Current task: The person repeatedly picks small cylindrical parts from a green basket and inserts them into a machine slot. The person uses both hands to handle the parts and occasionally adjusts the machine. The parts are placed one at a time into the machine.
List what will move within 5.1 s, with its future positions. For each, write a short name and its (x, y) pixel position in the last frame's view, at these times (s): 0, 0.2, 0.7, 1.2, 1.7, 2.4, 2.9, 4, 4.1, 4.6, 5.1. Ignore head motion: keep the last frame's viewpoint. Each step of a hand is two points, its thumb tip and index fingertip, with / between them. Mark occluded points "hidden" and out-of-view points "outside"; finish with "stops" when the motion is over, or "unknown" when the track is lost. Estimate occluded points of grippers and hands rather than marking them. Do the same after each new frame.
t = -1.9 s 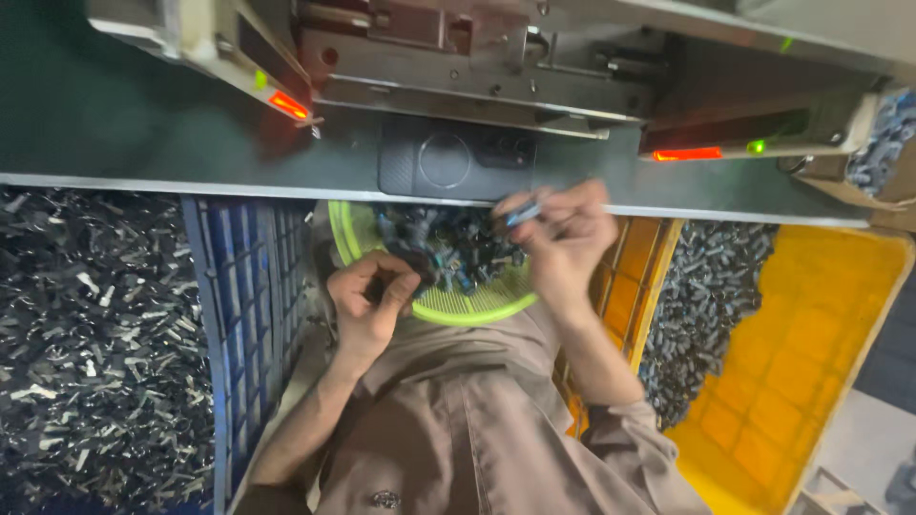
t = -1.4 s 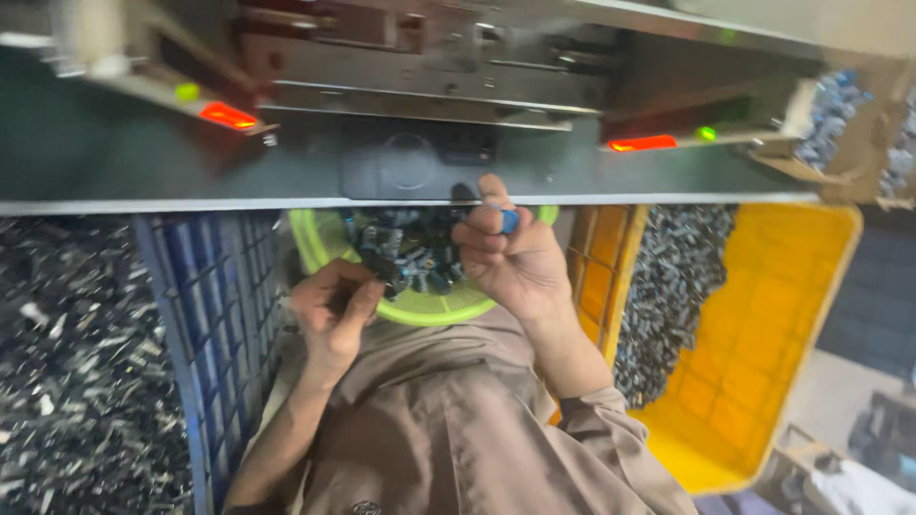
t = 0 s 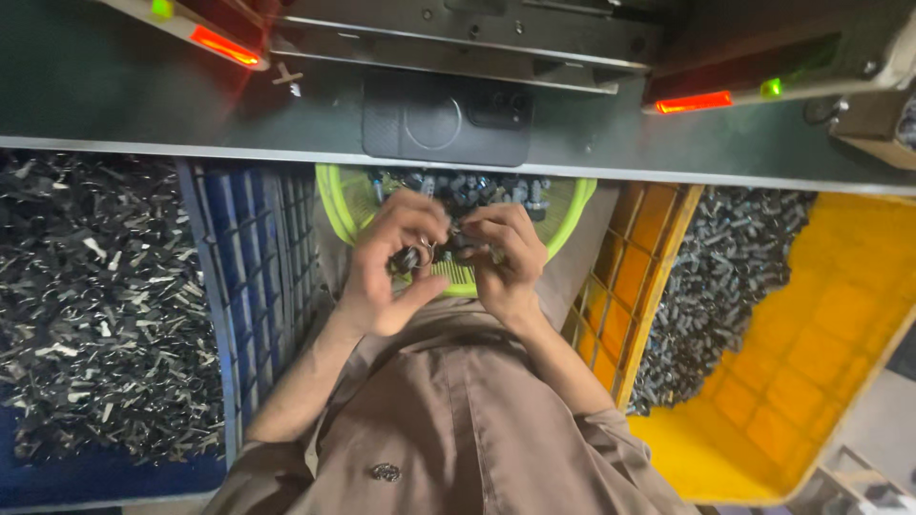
bunch of black-headed keys: (412, 257) (431, 245) (428, 269) (420, 249) (429, 265) (399, 260) (394, 253) (398, 265) (400, 265) (392, 248) (408, 238)
grey and blue lock cylinder: (461, 242) (469, 241) (521, 230) (470, 280) (463, 301) (553, 141) hidden hidden hidden hidden hidden
grey and blue lock cylinder: hidden hidden hidden hidden hidden hidden hidden (527, 188) (547, 154) outside hidden
left hand: (442, 271)/(433, 242) (461, 252)/(455, 229) (450, 269)/(444, 255) (457, 291)/(457, 267) (460, 298)/(449, 298) (424, 266)/(414, 257) (417, 267)/(384, 266) (423, 262)/(431, 258) (422, 270)/(431, 268) (389, 248)/(400, 256) (409, 239)/(411, 235)
right hand: (470, 246)/(473, 228) (480, 245)/(483, 237) (511, 230)/(537, 228) (474, 289)/(487, 265) (465, 292)/(479, 283) (558, 137)/(587, 141) unknown

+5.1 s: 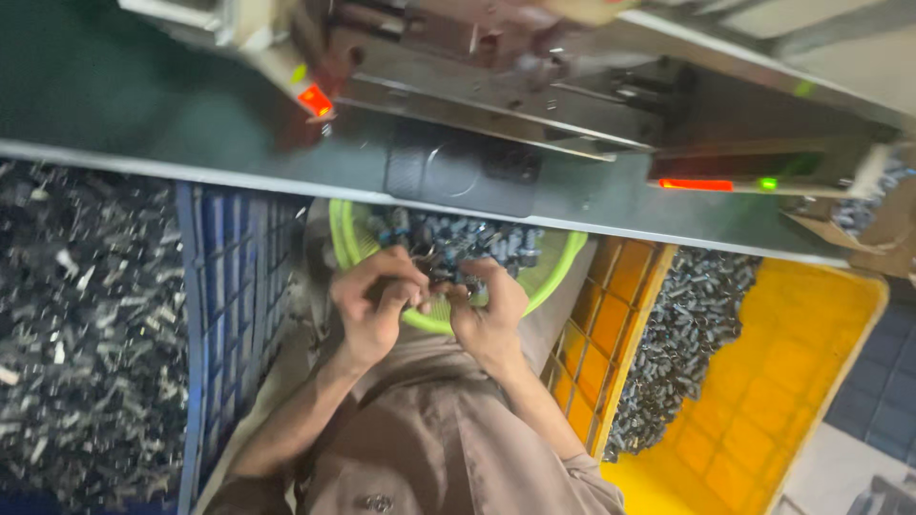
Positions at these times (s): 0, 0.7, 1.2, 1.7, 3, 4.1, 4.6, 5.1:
bunch of black-headed keys: (415, 279) (435, 289) (432, 291) (429, 323) (418, 286) (425, 292) (425, 302) (407, 291)
grey and blue lock cylinder: (469, 286) (472, 283) (493, 292) (470, 328) hidden hidden hidden hidden
grey and blue lock cylinder: hidden hidden hidden hidden hidden (462, 279) (463, 284) (542, 207)
left hand: (416, 280)/(418, 277) (439, 292)/(449, 281) (432, 311)/(426, 304) (468, 331)/(462, 322) (399, 303)/(407, 321) (433, 295)/(437, 274) (413, 316)/(434, 299) (411, 297)/(399, 283)
right hand: (456, 280)/(471, 260) (464, 290)/(492, 288) (490, 294)/(502, 277) (466, 324)/(481, 318) (548, 82)/(550, 74) (468, 276)/(489, 262) (459, 284)/(487, 275) (533, 210)/(574, 197)

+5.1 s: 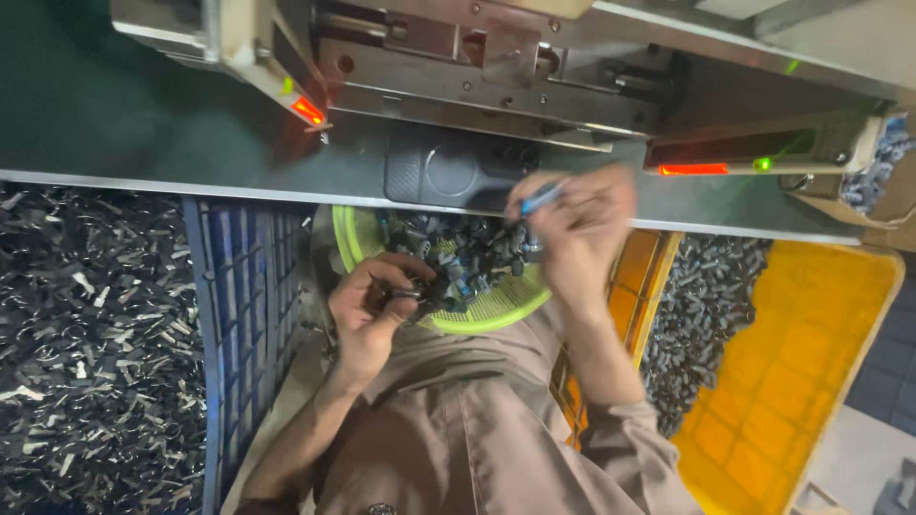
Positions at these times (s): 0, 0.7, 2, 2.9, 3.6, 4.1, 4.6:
bunch of black-headed keys: (411, 292) (392, 284) (390, 277) (385, 273) (386, 298) (408, 298) (408, 300)
grey and blue lock cylinder: hidden hidden (554, 154) (530, 58) hidden hidden hidden
grey and blue lock cylinder: hidden hidden hidden (430, 275) (473, 264) (456, 290) (508, 268)
left hand: (416, 297)/(403, 284) (397, 289)/(374, 277) (401, 266)/(389, 259) (407, 275)/(381, 260) (394, 315)/(373, 292) (435, 301)/(441, 279) (446, 312)/(438, 298)
right hand: (531, 204)/(571, 188) (496, 210)/(495, 192) (540, 158)/(582, 148) (438, 278)/(432, 263) (472, 269)/(481, 247) (457, 292)/(469, 276) (502, 273)/(522, 271)

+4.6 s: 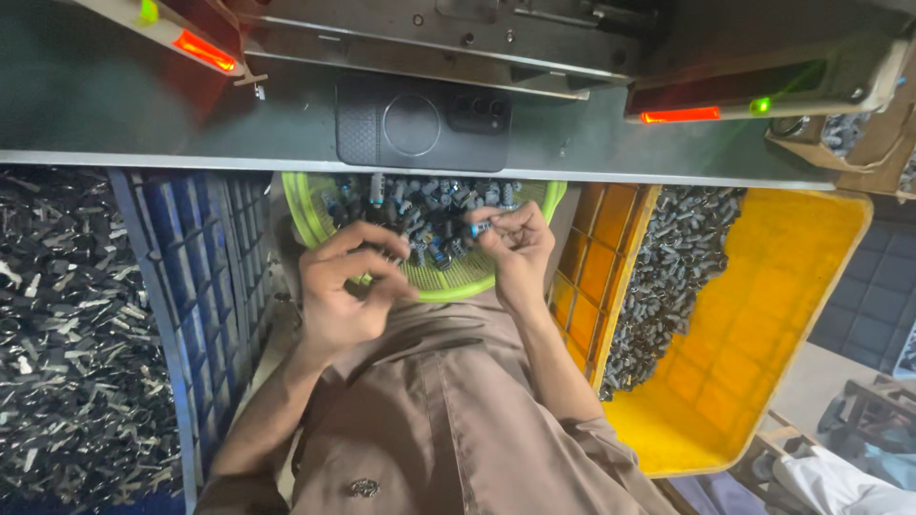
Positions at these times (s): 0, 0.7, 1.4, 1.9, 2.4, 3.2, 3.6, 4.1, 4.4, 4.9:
bunch of black-headed keys: (375, 269) (403, 272) (383, 268) (384, 266) (387, 250) (391, 257) (370, 259) (330, 242) (350, 238) (357, 252)
grey and blue lock cylinder: (482, 227) (454, 259) (554, 213) outside hidden hidden hidden hidden hidden hidden
grey and blue lock cylinder: hidden hidden hidden hidden hidden (439, 241) (507, 176) outside outside hidden
grey and blue lock cylinder: hidden hidden hidden hidden hidden hidden hidden hidden (391, 227) (428, 239)
left hand: (417, 279)/(407, 265) (432, 272)/(435, 248) (389, 275)/(375, 258) (352, 261)/(347, 253) (354, 243)/(346, 229) (417, 252)/(412, 243) (367, 241)/(369, 228) (300, 222)/(304, 211) (312, 227)/(314, 208) (395, 253)/(366, 204)
right hand: (476, 233)/(497, 230) (453, 255)/(468, 244) (552, 212)/(569, 202) outside (523, 221)/(538, 191) (442, 241)/(453, 230) (502, 169)/(545, 160) outside (402, 238)/(395, 212) (429, 234)/(438, 220)

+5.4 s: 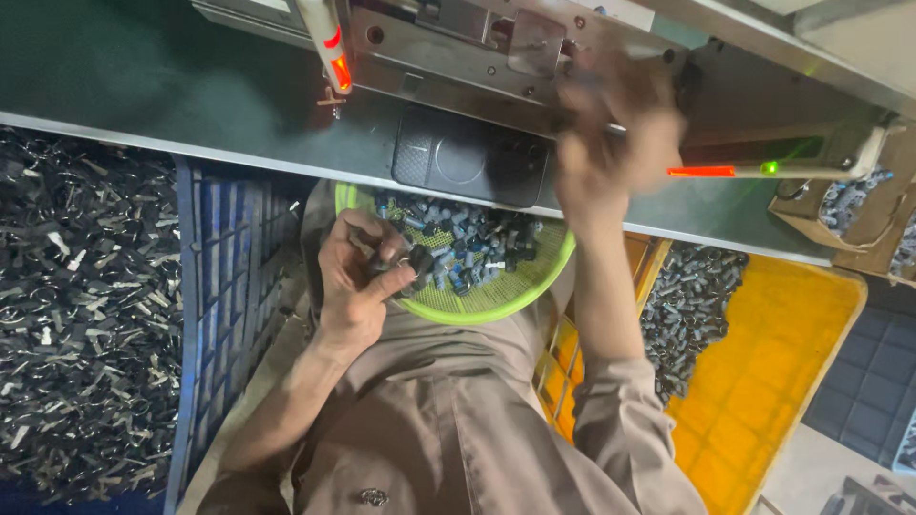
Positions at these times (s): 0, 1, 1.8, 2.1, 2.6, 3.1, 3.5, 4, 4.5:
bunch of black-headed keys: (404, 265) (405, 278) (385, 276) (392, 293) (394, 277) (367, 264) (344, 297) (411, 291) (386, 288)
grey and blue lock cylinder: hidden (446, 266) (547, 178) (553, 40) (546, 50) hidden hidden hidden hidden
grey and blue lock cylinder: hidden hidden hidden hidden (432, 251) (455, 263) (516, 203) (552, 36) hidden
left hand: (409, 279)/(376, 231) (435, 287)/(410, 254) (404, 295)/(403, 276) (390, 304)/(389, 298) (399, 292)/(389, 272) (414, 277)/(426, 268) (397, 310)/(408, 294) (427, 312)/(424, 305) (372, 302)/(372, 294)
right hand: (588, 101)/(612, 91) (448, 263)/(460, 259) (541, 180)/(578, 182) (564, 36)/(574, 30) (432, 257)/(428, 235) (456, 270)/(473, 253) (505, 213)/(517, 196) (569, 50)/(578, 38) (478, 208)/(472, 191)

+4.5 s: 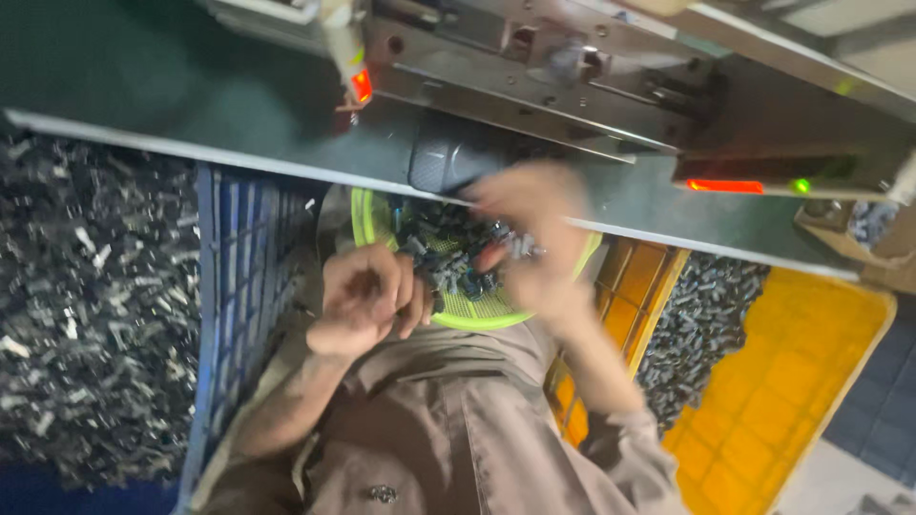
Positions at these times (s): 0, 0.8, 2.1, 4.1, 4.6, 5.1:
bunch of black-headed keys: (401, 293) (433, 278) (414, 288) hidden (449, 278) (450, 275)
grey and blue lock cylinder: hidden (507, 260) (566, 54) hidden hidden hidden
left hand: (387, 308)/(387, 299) (434, 272)/(439, 269) (430, 310)/(416, 246) (414, 271)/(419, 259) (444, 277)/(459, 263) (469, 284)/(461, 271)
right hand: (494, 215)/(489, 198) (502, 255)/(518, 250) (549, 192)/(538, 158) unknown

